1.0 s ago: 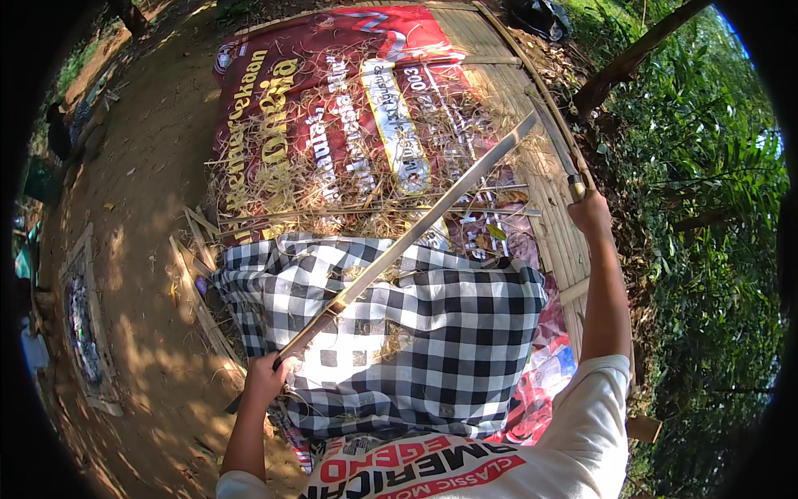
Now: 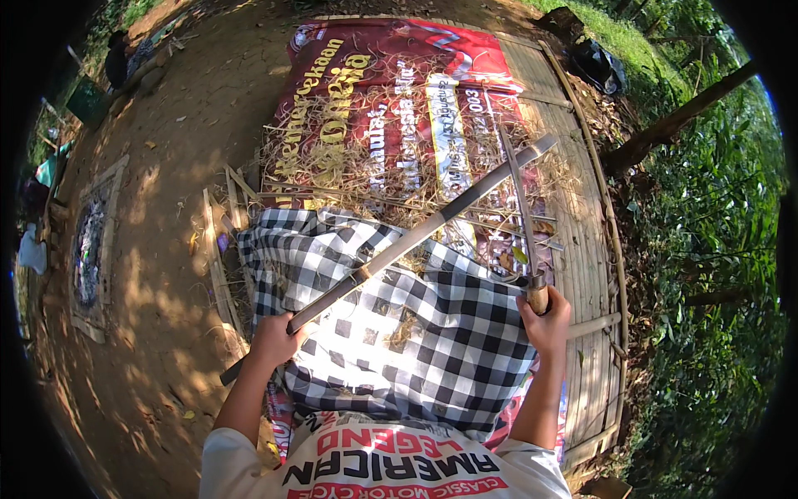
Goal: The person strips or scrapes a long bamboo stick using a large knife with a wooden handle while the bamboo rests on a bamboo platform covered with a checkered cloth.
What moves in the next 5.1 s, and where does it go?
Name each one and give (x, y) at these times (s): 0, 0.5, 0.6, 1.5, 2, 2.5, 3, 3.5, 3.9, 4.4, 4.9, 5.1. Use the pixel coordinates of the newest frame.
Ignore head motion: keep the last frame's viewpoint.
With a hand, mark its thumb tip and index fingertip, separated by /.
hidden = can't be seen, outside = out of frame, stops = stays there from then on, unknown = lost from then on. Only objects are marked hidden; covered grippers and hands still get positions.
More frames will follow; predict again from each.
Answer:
large knife with wooden handle: (524, 218) (369, 273) (366, 270) (368, 263) (388, 258) (521, 201) (412, 233) (599, 234) (382, 238) (368, 253) (452, 198) (362, 252)
left hand: (306, 328)/(292, 328) (299, 320)/(285, 333) (300, 318)/(287, 335) (305, 331)/(291, 345) (307, 329)/(295, 346) (309, 329)/(291, 343) (304, 336)/(294, 345) (303, 323)/(284, 339) (303, 317)/(284, 333) (307, 323)/(284, 337) (310, 319)/(291, 336) (305, 322)/(288, 342)
right hand: (519, 297)/(533, 300) (410, 328)/(439, 320) (405, 325)/(434, 313) (413, 311)/(439, 296) (435, 295)/(461, 278) (537, 246)/(556, 254) (457, 273)/(485, 260) (594, 254)/(591, 280) (424, 294)/(453, 287) (415, 292)/(444, 278) (473, 251)/(498, 255) (405, 293)/(437, 282)

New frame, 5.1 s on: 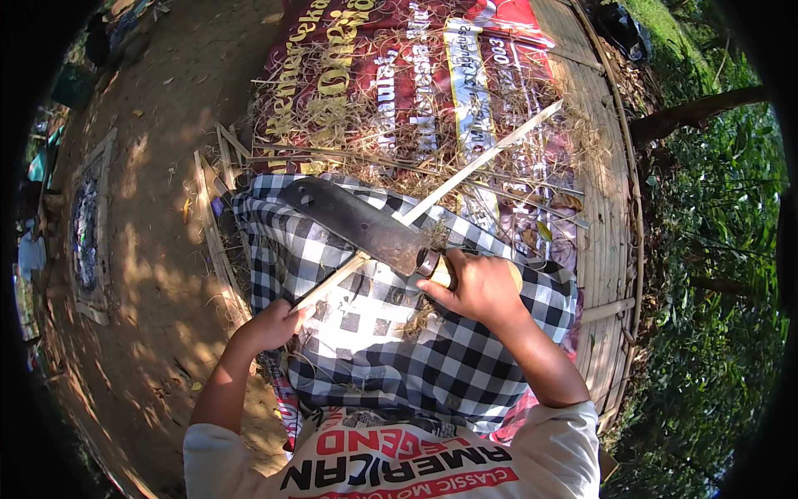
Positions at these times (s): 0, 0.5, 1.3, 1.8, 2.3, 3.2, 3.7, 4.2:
large knife with wooden handle: (372, 232) (388, 226) (517, 170) (542, 152) (492, 175) (413, 192) (414, 199) (497, 168)
right hand: (423, 283)/(458, 268) (446, 271)/(478, 253) (540, 228)/(566, 231) (557, 205)/(579, 214) (533, 226)/(559, 208) (456, 265)/(485, 258) (462, 242)/(490, 235) (525, 214)/(542, 207)

